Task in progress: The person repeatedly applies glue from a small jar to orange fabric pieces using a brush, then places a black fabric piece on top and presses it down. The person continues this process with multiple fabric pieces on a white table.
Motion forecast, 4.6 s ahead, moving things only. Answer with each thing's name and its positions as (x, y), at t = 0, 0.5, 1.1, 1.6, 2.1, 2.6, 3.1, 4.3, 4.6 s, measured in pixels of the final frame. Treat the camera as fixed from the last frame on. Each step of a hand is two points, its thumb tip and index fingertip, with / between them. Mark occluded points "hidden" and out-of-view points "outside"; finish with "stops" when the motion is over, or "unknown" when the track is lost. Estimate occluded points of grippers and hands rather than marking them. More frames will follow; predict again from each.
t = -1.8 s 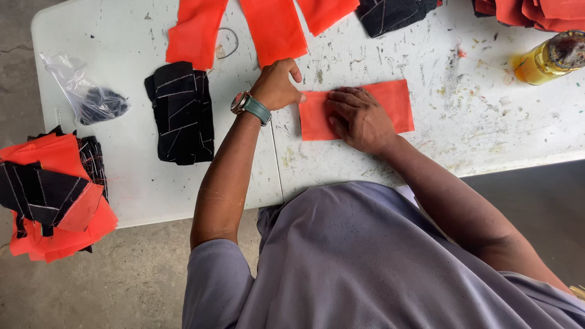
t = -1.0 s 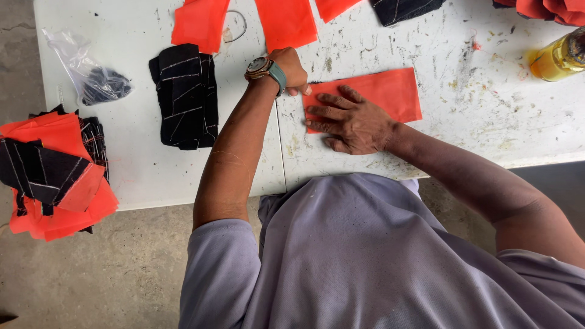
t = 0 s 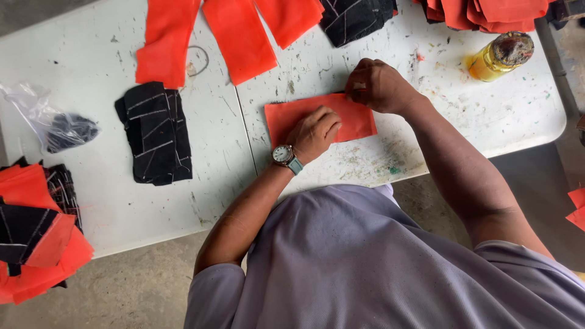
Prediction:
left hand: (339, 123)/(337, 121) (344, 134)/(346, 115) (350, 136)/(344, 123) (344, 136)/(362, 120) (370, 133)/(372, 122) (368, 121)/(373, 93) (339, 115)/(344, 97) (327, 84)/(299, 44) (373, 44)/(375, 36)
right hand: (350, 100)/(349, 97) (373, 79)/(380, 71) (358, 89)/(365, 79) (358, 90)/(364, 78) (360, 97)/(369, 73) (367, 78)/(374, 63) (352, 101)/(354, 92) (304, 100)/(315, 47) (257, 221)/(233, 200)

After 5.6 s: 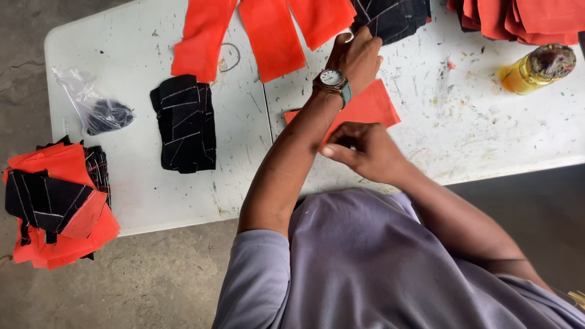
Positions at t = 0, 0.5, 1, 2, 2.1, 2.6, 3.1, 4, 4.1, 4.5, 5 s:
orange fabric piece with black panel backing: (346, 113) (346, 113) (346, 113) (352, 126) (356, 120) (357, 116) (357, 115) (365, 110) stops
small yellow glue jar: (538, 69) (538, 69) (538, 69) (384, 86) (389, 60) (391, 58) (410, 87) (410, 81) (371, 130) (357, 129) (410, 90)
left hand: (378, 57)/(374, 49) (340, 60)/(335, 49) (380, 30)/(371, 20) (368, 139)/(366, 113) (362, 145)/(364, 112) (364, 145)/(363, 109) (364, 137)/(359, 103) (330, 145)/(358, 104) (329, 145)/(360, 103) (324, 143)/(360, 105) (326, 146)/(357, 107)
right hand: (333, 153)/(336, 151) (469, 154)/(480, 134) (354, 121)/(356, 133) (383, 98)/(385, 60) (377, 85)/(382, 47) (384, 90)/(383, 54) (402, 106)/(405, 72) (392, 110)/(394, 75) (379, 128)/(374, 96) (357, 157)/(347, 134) (398, 107)/(404, 69)

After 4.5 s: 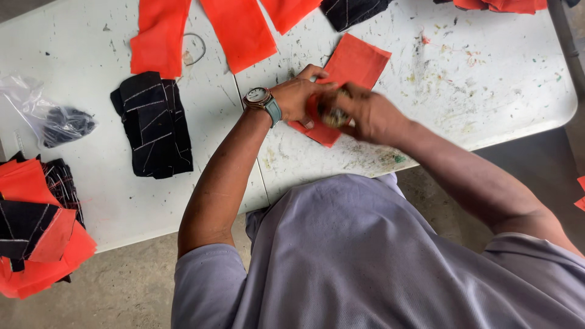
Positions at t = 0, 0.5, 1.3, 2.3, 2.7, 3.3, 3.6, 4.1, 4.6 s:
orange fabric piece with black panel backing: (340, 90) (337, 92) (342, 89) (325, 94) (326, 89) (326, 86) (335, 95) (338, 93) (336, 90)
small yellow glue jar: (335, 110) (383, 64) (357, 108) (351, 47) (358, 30) (384, 44) (387, 53) (390, 38) (386, 51)
left hand: (304, 129)/(336, 86) (306, 132)/(334, 89) (314, 128)/(335, 85) (343, 114)/(348, 89) (342, 115)/(345, 88) (340, 115)/(343, 89) (343, 110)/(341, 80) (322, 129)/(329, 85) (314, 125)/(328, 84)
right hand: (338, 139)/(325, 116) (374, 83)/(375, 43) (353, 124)/(341, 92) (351, 57)/(345, 13) (355, 56)/(348, 14) (378, 75)/(375, 37) (379, 70)/(384, 30) (378, 58)/(384, 18) (381, 70)/(385, 31)

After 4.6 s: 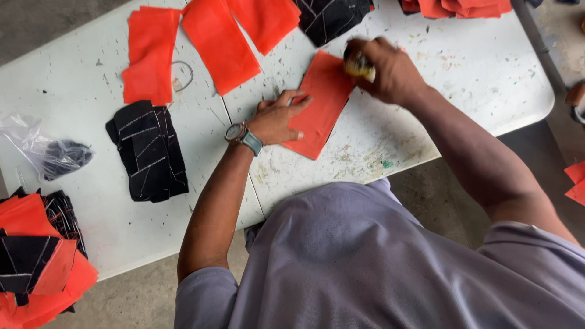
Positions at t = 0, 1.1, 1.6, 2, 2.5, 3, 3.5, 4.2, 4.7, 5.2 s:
orange fabric piece with black panel backing: (318, 104) (323, 107) (327, 118) (324, 88) (328, 95) (323, 88) (321, 72) outside outside outside
small yellow glue jar: (359, 64) (336, 113) (458, 38) (447, 58) (393, 66) (416, 54) (434, 64) (436, 69) stops
black stitched fabric panel: (332, 17) (332, 17) (332, 17) (332, 17) (332, 17) (332, 17) (332, 17) (332, 17) outside outside
left hand: (300, 139)/(309, 99) (300, 140)/(309, 100) (310, 167)/(313, 147) (289, 81)/(288, 70) (284, 83)/(286, 75) (284, 74)/(286, 67) (286, 64)/(288, 54) (226, 14)/(227, 2) (339, 42)/(328, 24) outside
right hand: (358, 82)/(356, 46) (342, 121)/(328, 90) (437, 62)/outside (424, 89)/(489, 27) (383, 108)/(402, 55) (407, 74)/(428, 35) (413, 96)/(452, 46) outside outside (331, 43)/(334, 5)

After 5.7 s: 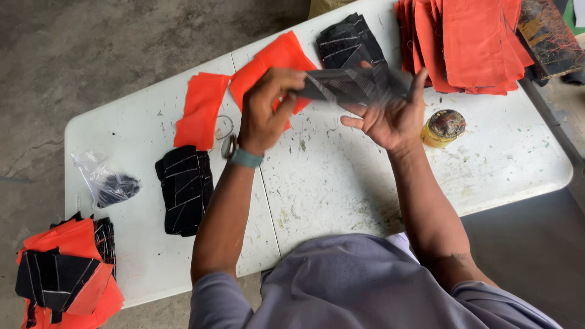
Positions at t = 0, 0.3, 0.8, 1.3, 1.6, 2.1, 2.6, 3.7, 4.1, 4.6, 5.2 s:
black stitched fabric panel: (352, 86) (336, 109) (306, 104) (311, 105) (342, 123) (306, 169) (298, 175) stops
orange fabric rectangle: (250, 88) (250, 88) (250, 88) (250, 88) (250, 88) (250, 88) (230, 95) (224, 92) (238, 99) (230, 98) (184, 74)
left hand: (296, 89)/(300, 79) (277, 133)/(288, 123) (263, 116)/(256, 130) (267, 118)/(260, 119) (316, 135)/(315, 123) (279, 124)/(274, 115) (269, 119)/(268, 120) (272, 115)/(271, 117) (255, 107)/(255, 110) (254, 105)/(251, 106) (155, 48)/(159, 51)
right hand: (424, 73)/(359, 67) (432, 70)/(368, 65) (362, 98)/(356, 92) (364, 108)/(365, 103) (370, 135)/(369, 124) (299, 184)/(294, 166) (291, 114)/(293, 101) (281, 107)/(285, 99) (293, 114)/(294, 101) (273, 118)/(273, 109) (279, 129)/(275, 117)

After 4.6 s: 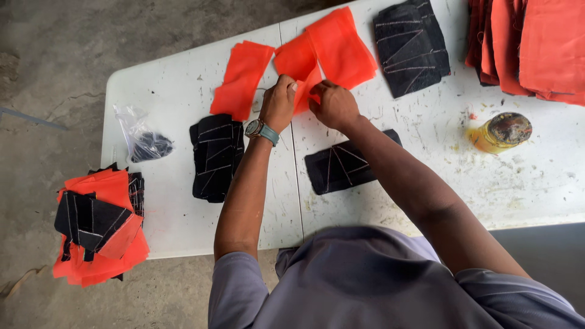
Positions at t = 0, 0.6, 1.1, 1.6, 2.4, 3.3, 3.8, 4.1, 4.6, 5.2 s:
orange fabric rectangle: (299, 70) (249, 39) (232, 33) (321, 72) (339, 143) (321, 154) (323, 157) (324, 158) (328, 159) (331, 157)
left hand: (294, 82)/(290, 84) (206, 10)/(208, 13) outside/(175, 21) (295, 15)/(288, 35) (318, 174)/(346, 180) (308, 176)/(301, 168) (313, 180)/(298, 164) (315, 183)/(299, 165) (315, 185)/(299, 167) (317, 185)/(297, 169)
right hand: (311, 99)/(313, 89) (315, 110)/(312, 97) (322, 108)/(303, 87) (376, 89)/(342, 85) (377, 129)/(371, 124) (389, 153)/(391, 149) (390, 159)/(405, 139) (391, 159)/(405, 139) (393, 161)/(403, 140) (394, 164)/(408, 130)

